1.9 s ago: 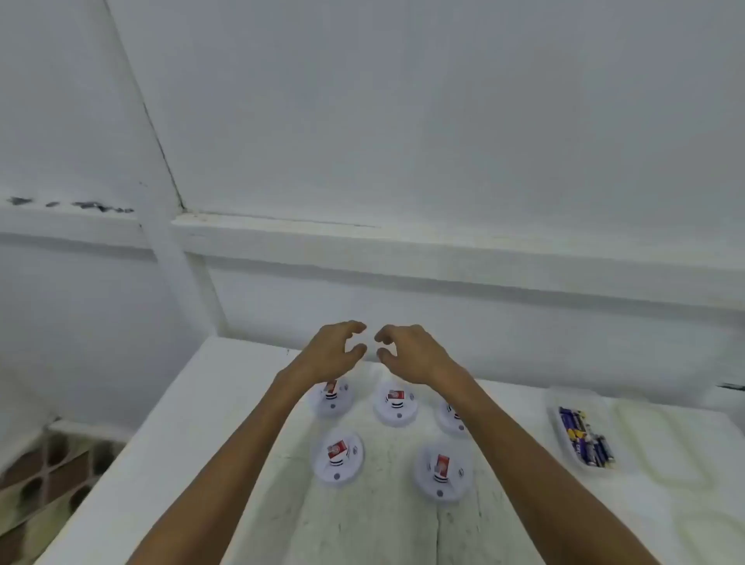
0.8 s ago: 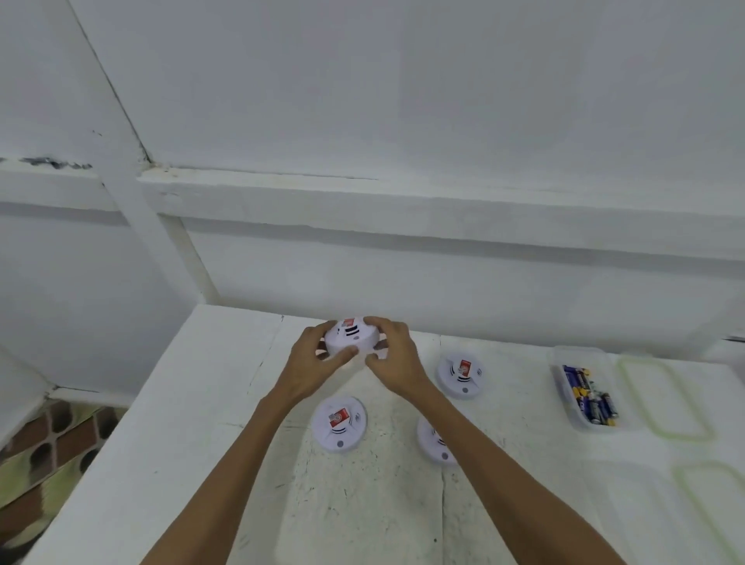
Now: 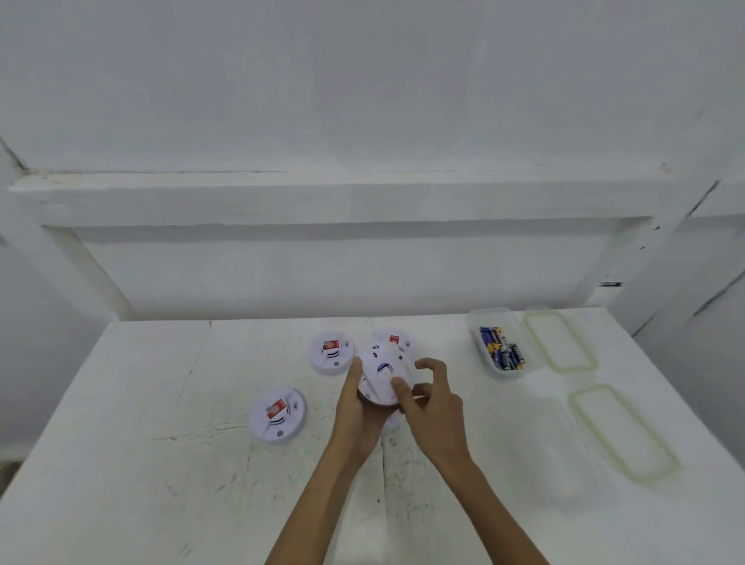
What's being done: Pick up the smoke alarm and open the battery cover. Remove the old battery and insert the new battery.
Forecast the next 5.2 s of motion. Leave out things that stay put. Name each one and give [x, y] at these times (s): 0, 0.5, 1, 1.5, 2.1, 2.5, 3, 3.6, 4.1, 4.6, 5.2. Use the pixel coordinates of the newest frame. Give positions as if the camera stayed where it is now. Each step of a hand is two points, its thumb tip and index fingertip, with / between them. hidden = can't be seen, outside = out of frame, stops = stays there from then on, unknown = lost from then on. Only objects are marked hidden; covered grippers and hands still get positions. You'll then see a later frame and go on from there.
round white smoke alarm: [385, 373] [411, 387] [434, 395] [430, 393] [426, 399] [406, 391] [417, 395] [432, 406] [461, 420] [459, 411] [463, 407]
white battery cover plate: [387, 368] [415, 384] [442, 391] [440, 387] [435, 391] [472, 413] [468, 422] [477, 438] stops
blue and yellow battery: hidden hidden hidden hidden hidden [407, 373] [431, 389] [447, 404] [476, 417] [476, 410] [478, 403]
blue and yellow battery: hidden hidden hidden hidden hidden [406, 381] [424, 392] [439, 405] [467, 417] [466, 410] [469, 404]
clear shallow plastic container: [556, 451] [556, 451] [556, 451] [556, 451] [556, 451] [556, 451] [556, 451] [565, 450] [564, 442] [564, 429] [564, 429]
left hand: [361, 362]/[395, 362] [394, 356]/[399, 357] [411, 374]/[431, 375] [406, 371]/[428, 369] [402, 377]/[431, 381] [409, 396]/[410, 376] [418, 396]/[410, 380] [433, 405]/[428, 389] [463, 416]/[456, 399] [461, 407]/[454, 390] [466, 402]/[466, 388]
right hand: [396, 382]/[416, 365] [398, 403]/[435, 366] [414, 407]/[456, 380] [413, 404]/[452, 374] [421, 401]/[445, 397] [475, 422]/[485, 416] [467, 435]/[471, 417] [529, 455]/[525, 437] [524, 443]/[522, 427] [493, 405]/[493, 391] [479, 387]/[491, 394]

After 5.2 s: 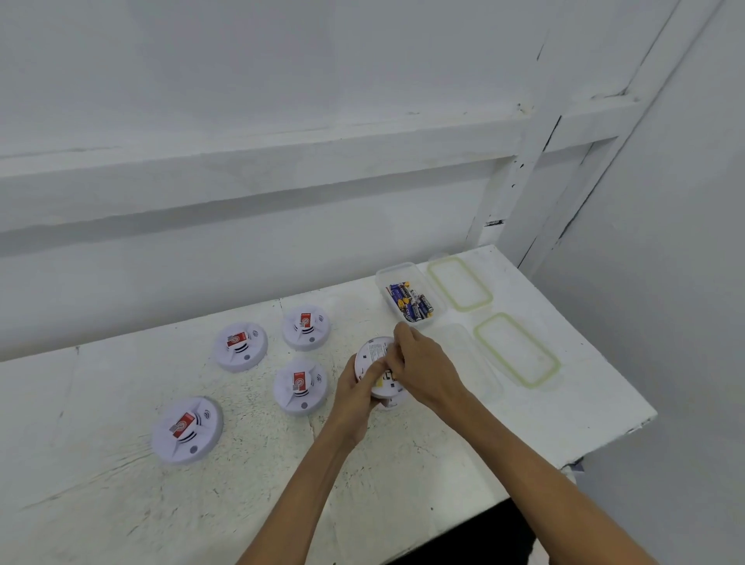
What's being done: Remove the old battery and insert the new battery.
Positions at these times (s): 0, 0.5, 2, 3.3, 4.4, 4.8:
round white smoke alarm: [378, 367] [379, 361] [365, 358] [355, 360] [360, 361] [361, 363]
blue and yellow battery: [393, 359] [393, 354] hidden hidden [430, 360] [430, 360]
blue and yellow battery: [386, 362] [387, 358] [373, 354] hidden [419, 321] [440, 353]
left hand: [382, 361]/[381, 348] [379, 354]/[377, 343] [365, 354]/[363, 343] [354, 357]/[354, 344] [359, 356]/[360, 347] [360, 358]/[361, 349]
right hand: [391, 344]/[403, 347] [395, 337]/[396, 332] [389, 354]/[387, 344] [376, 377]/[361, 356] [424, 317]/[421, 313] [439, 355]/[443, 354]

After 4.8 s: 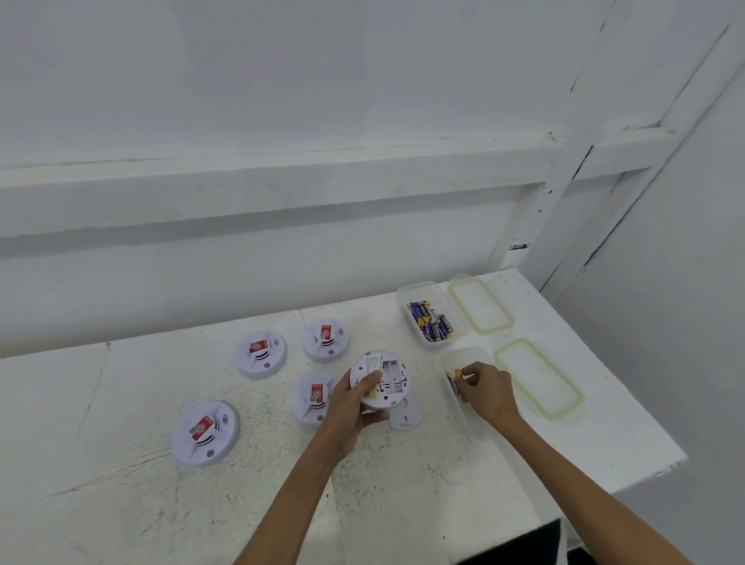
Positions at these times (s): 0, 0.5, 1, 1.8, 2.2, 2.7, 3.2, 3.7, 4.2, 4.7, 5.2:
round white smoke alarm: [380, 380] [373, 375] [364, 367] [353, 363] [352, 362] [361, 359] [362, 363] [363, 367] [360, 355] stops
blue and yellow battery: hidden hidden hidden hidden [422, 314] [411, 316] [380, 356] [378, 353] stops
left hand: [379, 375]/[380, 366] [371, 371]/[372, 361] [363, 362]/[361, 352] [354, 358]/[355, 349] [351, 357]/[351, 347] [360, 355]/[359, 345] [360, 356]/[359, 348] [362, 360]/[362, 351] [358, 347]/[359, 337] stops
right hand: [457, 378]/[462, 377] [469, 366]/[463, 372] [438, 324]/[425, 310] [427, 324]/[414, 305] [423, 314]/[422, 308] [416, 303]/[414, 300] [376, 341]/[378, 335] [379, 356]/[378, 352] [394, 341]/[383, 332] [436, 321]/[429, 312] [429, 327]/[430, 317]

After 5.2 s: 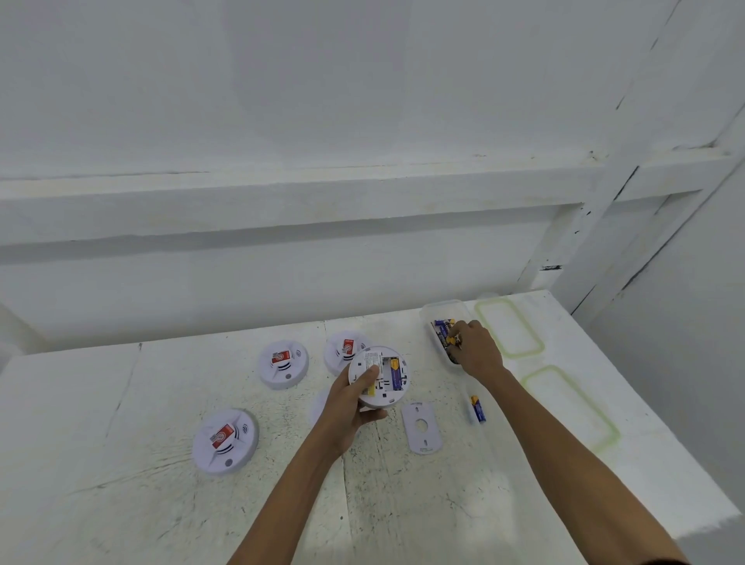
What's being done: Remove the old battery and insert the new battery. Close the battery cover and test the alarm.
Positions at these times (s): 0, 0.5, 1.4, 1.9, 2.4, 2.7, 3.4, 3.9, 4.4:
round white smoke alarm: [380, 376] [381, 374] [381, 375] [383, 372] [384, 379] [381, 382] [353, 369] [356, 372] [361, 375]
white battery cover plate: [421, 426] [421, 426] [421, 426] [421, 426] [421, 426] [421, 426] [419, 416] [414, 413] [402, 369]
blue and yellow battery: [396, 374] [399, 372] [398, 367] [398, 363] [399, 375] [398, 378] [366, 361] [373, 366] [377, 367]
blue and yellow battery: [452, 339] [451, 336] [389, 371] [389, 365] [391, 376] [390, 376] [358, 363] [364, 368] [368, 369]
left hand: [378, 370]/[378, 358] [380, 369]/[380, 358] [379, 368]/[381, 360] [380, 364]/[382, 355] [383, 372]/[381, 363] [394, 386]/[381, 367] [336, 356]/[354, 358] [335, 363]/[359, 363] [341, 377]/[355, 360]
right hand: [453, 347]/[455, 337] [452, 323]/[458, 329] [389, 381]/[395, 349] [385, 372]/[387, 350] [406, 354]/[388, 362] [397, 364]/[388, 363] [402, 410]/[422, 387] [399, 425]/[430, 388] [388, 374]/[410, 344]

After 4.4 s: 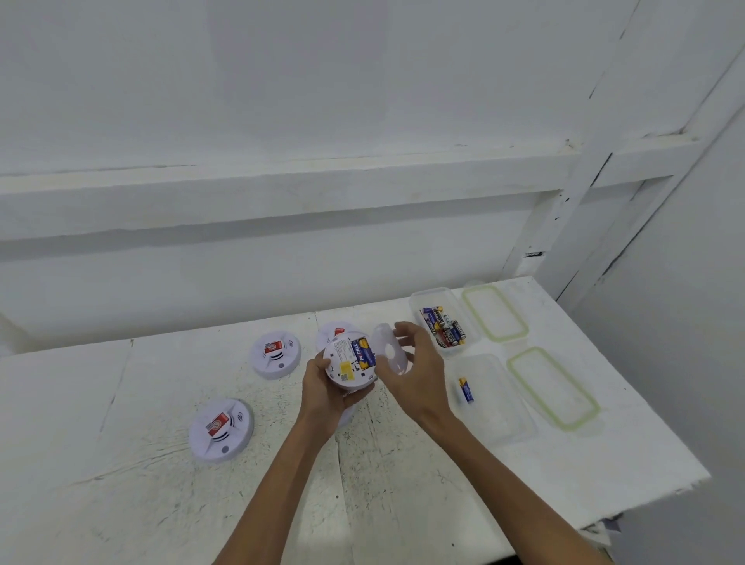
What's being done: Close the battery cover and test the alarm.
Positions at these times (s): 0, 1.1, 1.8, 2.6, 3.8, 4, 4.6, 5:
round white smoke alarm: [352, 360] [361, 367] [365, 366] [371, 357] [383, 362] [382, 361] [382, 357] [375, 346]
white battery cover plate: [390, 350] [366, 359] [364, 361] [370, 351] [384, 358] [383, 357] [381, 352] hidden
left hand: [332, 362]/[345, 347] [331, 345]/[356, 344] [345, 340]/[355, 347] [362, 358]/[365, 345] [369, 361]/[364, 336] [365, 355]/[364, 334] [367, 356]/[362, 337] [334, 335]/[368, 344]
right hand: [377, 356]/[397, 327] [358, 375]/[369, 335] [358, 377]/[365, 336] [371, 356]/[382, 326] [398, 349]/[383, 350] [399, 351]/[388, 350] [404, 346]/[384, 336] [393, 354]/[388, 333]

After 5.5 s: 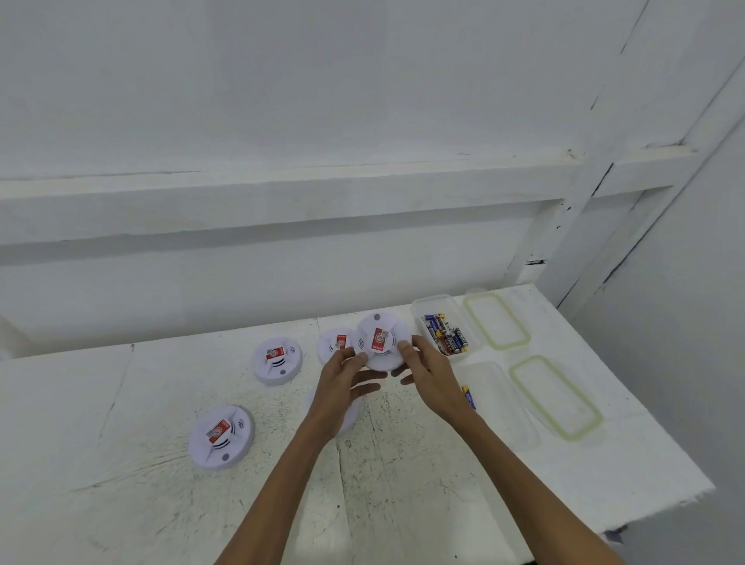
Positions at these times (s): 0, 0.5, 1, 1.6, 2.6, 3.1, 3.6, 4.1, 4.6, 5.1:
round white smoke alarm: [382, 341] [378, 360] [379, 357] [378, 347] stops
left hand: [363, 353]/[367, 346] [358, 354]/[359, 347] [378, 360]/[367, 332] [384, 365]/[363, 331] [388, 366]/[363, 331] [360, 352]/[362, 333] stops
right hand: [401, 343]/[394, 344] [404, 341]/[398, 343] [399, 337]/[398, 330] stops

